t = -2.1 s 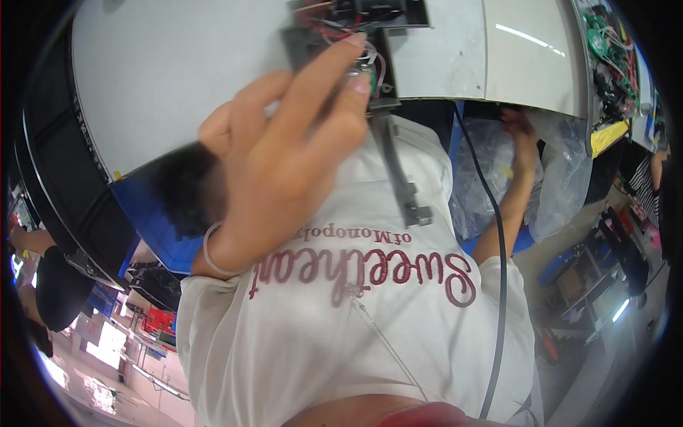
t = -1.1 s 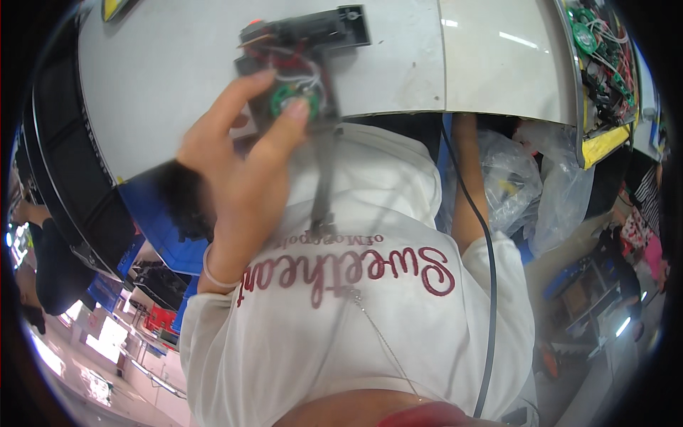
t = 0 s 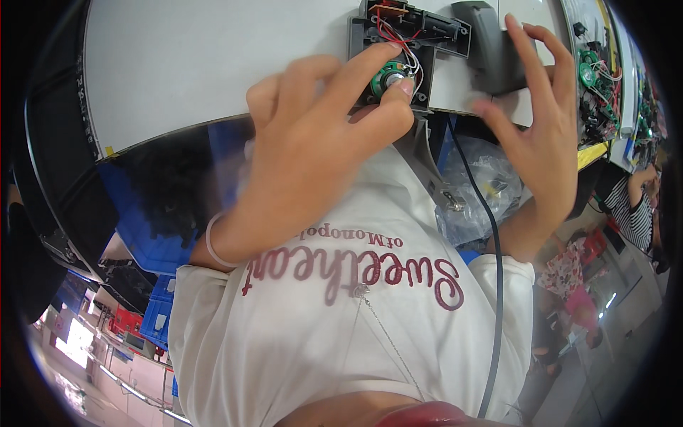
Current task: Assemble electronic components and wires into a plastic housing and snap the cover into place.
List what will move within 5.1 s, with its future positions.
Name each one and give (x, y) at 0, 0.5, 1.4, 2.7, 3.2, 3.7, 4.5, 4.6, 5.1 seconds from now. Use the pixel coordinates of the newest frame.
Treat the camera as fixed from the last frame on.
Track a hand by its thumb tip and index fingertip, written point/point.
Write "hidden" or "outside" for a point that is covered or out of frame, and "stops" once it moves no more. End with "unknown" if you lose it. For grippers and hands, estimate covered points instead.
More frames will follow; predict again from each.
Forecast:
gray plastic housing with speaker and wires: (399, 60) (400, 60) (393, 61) (375, 120) (401, 137) (411, 115) (391, 113) (393, 114) (401, 117)
gray plastic cover: (493, 48) (509, 44) stops
left hand: (367, 117)/(399, 93) (365, 112)/(403, 94) (376, 113)/(394, 91) (361, 183)/(323, 24) (368, 207)/(356, 57) (355, 175)/(360, 62) (410, 162)/(358, 2) (411, 165)/(368, 5) (425, 176)/(377, 4)
right hand: (496, 91)/(499, 20) (480, 60)/(503, 17) (465, 60)/outside (431, 192)/(394, 137) (389, 226)/(347, 152) (445, 168)/(410, 119) (469, 164)/(437, 116) (472, 167)/(438, 122) (484, 167)/(452, 131)

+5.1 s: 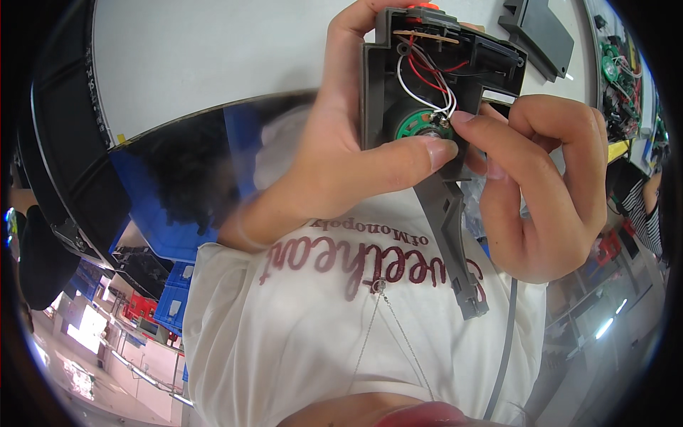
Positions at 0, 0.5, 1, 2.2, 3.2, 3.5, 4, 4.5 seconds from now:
gray plastic housing with speaker and wires: (425, 100) (415, 102) (413, 87) (418, 92) (403, 87) (398, 86) (402, 87) (405, 81)
gray plastic cover: (539, 36) (539, 36) (539, 36) (539, 36) (530, 39) (533, 37) (529, 20) (529, 20)
left hand: (451, 165)/outside (410, 159)/outside (426, 143)/outside (424, 153)/(409, 3) (424, 131)/(424, 3) (407, 131)/(420, 10) (398, 142)/(380, 5) (421, 136)/outside
right hand: (510, 159)/(479, 117) (475, 169)/(435, 94) (486, 155)/(446, 87) (486, 143)/(452, 91) (521, 70)/(518, 7) (525, 68)/(538, 3) (471, 141)/(445, 92) (530, 121)/(513, 44)

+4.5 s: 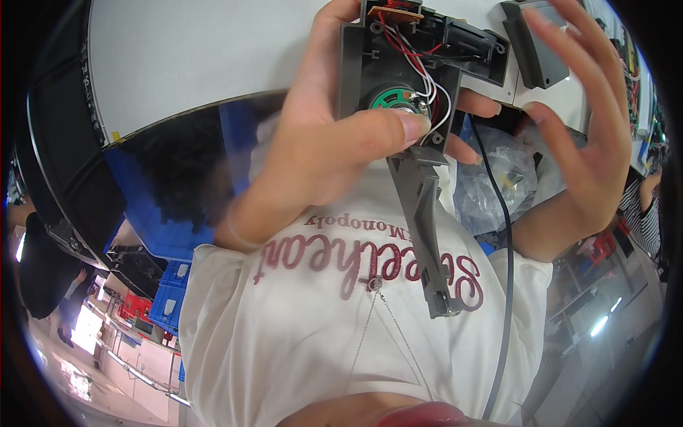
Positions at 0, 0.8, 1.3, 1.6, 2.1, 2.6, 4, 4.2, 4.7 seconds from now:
gray plastic housing with speaker and wires: (406, 80) (407, 62) (416, 37) (394, 20) (404, 43) (405, 37) (402, 46) stops
gray plastic cover: (536, 45) (552, 35) (549, 26) (518, 21) (522, 33) (522, 33) (389, 42) (393, 36) (409, 31)
left hand: (421, 134)/outside (424, 102)/outside (412, 72)/outside (400, 49)/outside (422, 86)/outside (393, 77)/(386, 46) (386, 72)/(403, 62) (386, 72)/(407, 66) (376, 65)/(419, 59)
right hand: (526, 120)/(511, 46) (544, 93)/(561, 0) (527, 93)/outside (504, 52)/outside (463, 54)/outside (458, 41)/outside (433, 125)/outside (432, 124)/outside (437, 115)/(430, 3)

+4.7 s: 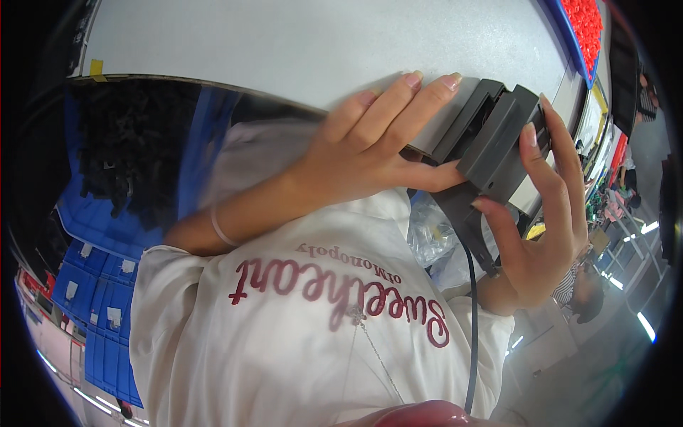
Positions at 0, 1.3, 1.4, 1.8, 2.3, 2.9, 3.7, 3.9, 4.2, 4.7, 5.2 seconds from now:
gray plastic housing with speaker and wires: (465, 133) (472, 136) (470, 135) (466, 138) (465, 145) (461, 159) (462, 163) (460, 159) (465, 156) (468, 141) (467, 130)
gray plastic cover: (504, 144) (505, 154) (503, 154) (501, 151) (504, 160) (499, 173) (503, 172) (501, 170) (504, 168) (505, 154) (506, 146)
left hand: (429, 131)/(475, 150) (439, 123)/(489, 150) (445, 126)/(493, 149) (452, 151)/(470, 136) (447, 159)/(491, 154) (436, 171)/(482, 167) (440, 169)/(487, 175) (440, 165)/(487, 171) (436, 182)/(483, 169) (456, 159)/(470, 141) (445, 149)/(473, 153)
right hand: (473, 200)/(524, 132) (498, 196)/(525, 142) (496, 195)/(525, 136) (499, 207)/(530, 139) (493, 199)/(518, 148) (486, 214)/(507, 172) (494, 208)/(504, 172) (492, 212)/(504, 169) (495, 215)/(511, 161) (499, 205)/(519, 146) (514, 203)/(528, 145)

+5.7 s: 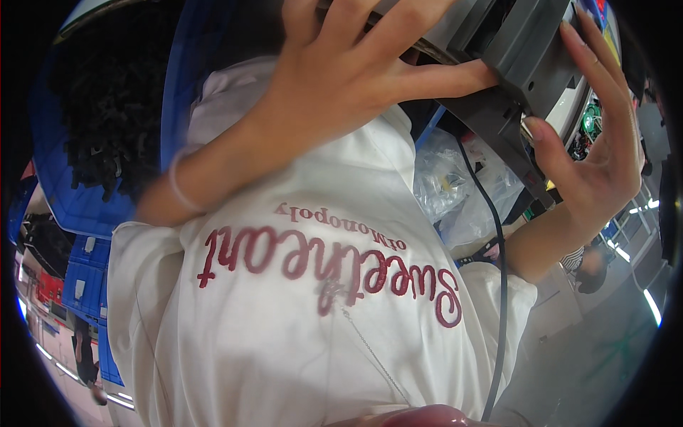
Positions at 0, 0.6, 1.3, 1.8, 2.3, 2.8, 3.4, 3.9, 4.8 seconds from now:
gray plastic housing with speaker and wires: (480, 41) (467, 42) (472, 35) (475, 41) (519, 42) (488, 58) (508, 84) (503, 88) (493, 76)
gray plastic cover: (536, 53) (528, 48) (544, 51) (546, 55) (568, 60) (536, 77) (560, 104) (561, 100) (544, 92)
left hand: (433, 36)/(477, 61) (426, 44)/(474, 52) (444, 50)/(477, 58) (434, 50)/(482, 50) (475, 50)/(523, 46) (467, 84)/(522, 73) (468, 97)/(544, 101) (462, 105)/(532, 97) (467, 97)/(516, 82)
right hand: (562, 128)/(573, 59) (600, 157)/(615, 110) (629, 151)/(633, 135) (620, 162)/(633, 111) unknown

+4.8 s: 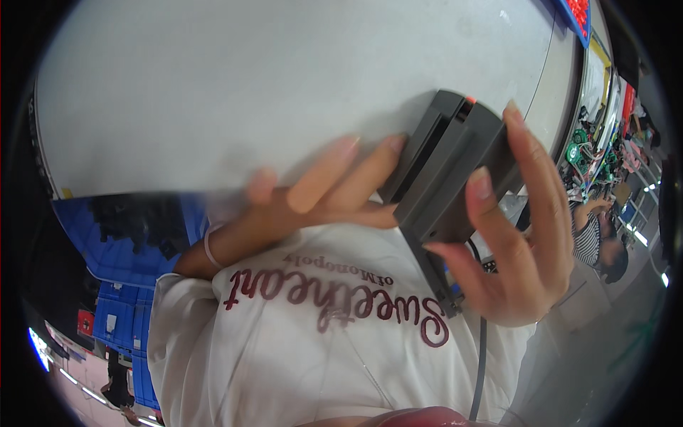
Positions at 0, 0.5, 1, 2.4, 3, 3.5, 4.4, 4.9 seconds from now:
gray plastic housing with speaker and wires: (420, 155) (430, 124) (412, 149) (397, 189) (400, 231) (379, 249) hidden (34, 262)
gray plastic cover: (454, 179) (460, 154) (457, 144) (430, 159) (444, 216) (422, 232) hidden (40, 280)
left hand: (405, 171)/(431, 169) (393, 142)/(404, 155) (380, 176)/(400, 178) (381, 195)/(422, 90) (376, 258)/(406, 194) (380, 274)/(371, 186) unknown
right hand: (433, 235)/(471, 165) (450, 198)/(461, 145) (451, 196)/(458, 139) (439, 205)/(430, 157) (419, 257)/(466, 140) (425, 265)/(451, 188) (422, 78)/(367, 67) (412, 94)/(386, 76)

